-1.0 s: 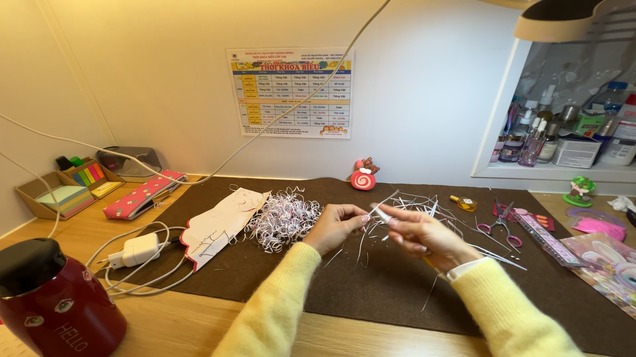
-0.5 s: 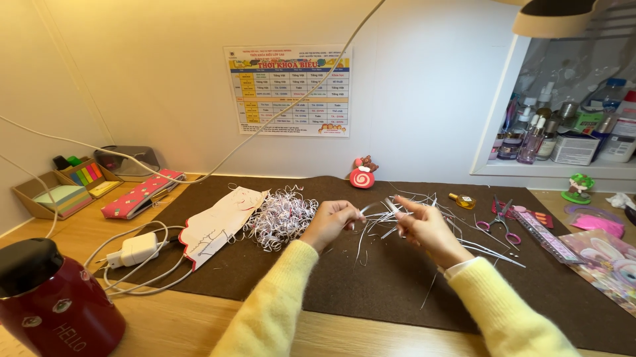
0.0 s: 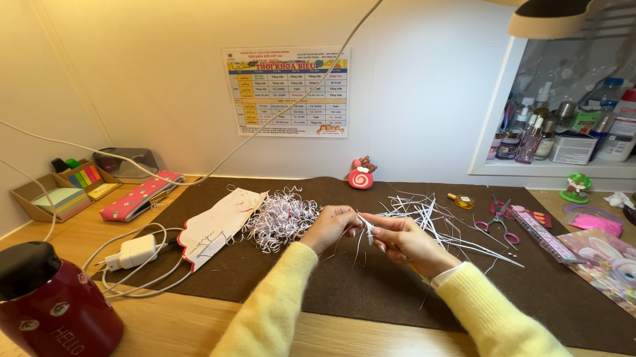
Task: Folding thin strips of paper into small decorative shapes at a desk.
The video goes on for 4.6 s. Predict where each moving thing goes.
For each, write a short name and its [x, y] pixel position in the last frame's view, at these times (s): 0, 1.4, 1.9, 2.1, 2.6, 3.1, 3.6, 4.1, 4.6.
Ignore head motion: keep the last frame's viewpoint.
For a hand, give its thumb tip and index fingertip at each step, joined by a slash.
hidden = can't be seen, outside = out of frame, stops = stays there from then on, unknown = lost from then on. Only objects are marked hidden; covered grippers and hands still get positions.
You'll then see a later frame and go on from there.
thin white paper strip: [359, 218] [364, 217] [360, 228] [353, 217] [356, 219] [354, 219] [351, 215] [356, 199] [367, 195]
yellow-handled craft knife: [390, 245] [396, 236] [406, 225] [431, 217] [390, 241] [393, 238] stops
left hand: [360, 220]/[361, 225] [361, 221]/[366, 220] [359, 227]/[362, 231] [353, 217]/[355, 221] [352, 226]/[350, 226] [349, 223]/[349, 223] [348, 214]/[349, 212] [343, 184]/[323, 166] [366, 221]/[370, 220]
right hand: [373, 229]/[362, 212] [379, 222]/[371, 205] [395, 217]/[384, 203] [422, 210]/[420, 189] [378, 237]/[366, 216] [384, 234]/[371, 214] [386, 238]/[373, 219] [381, 219]/[365, 209] [379, 219]/[364, 207]

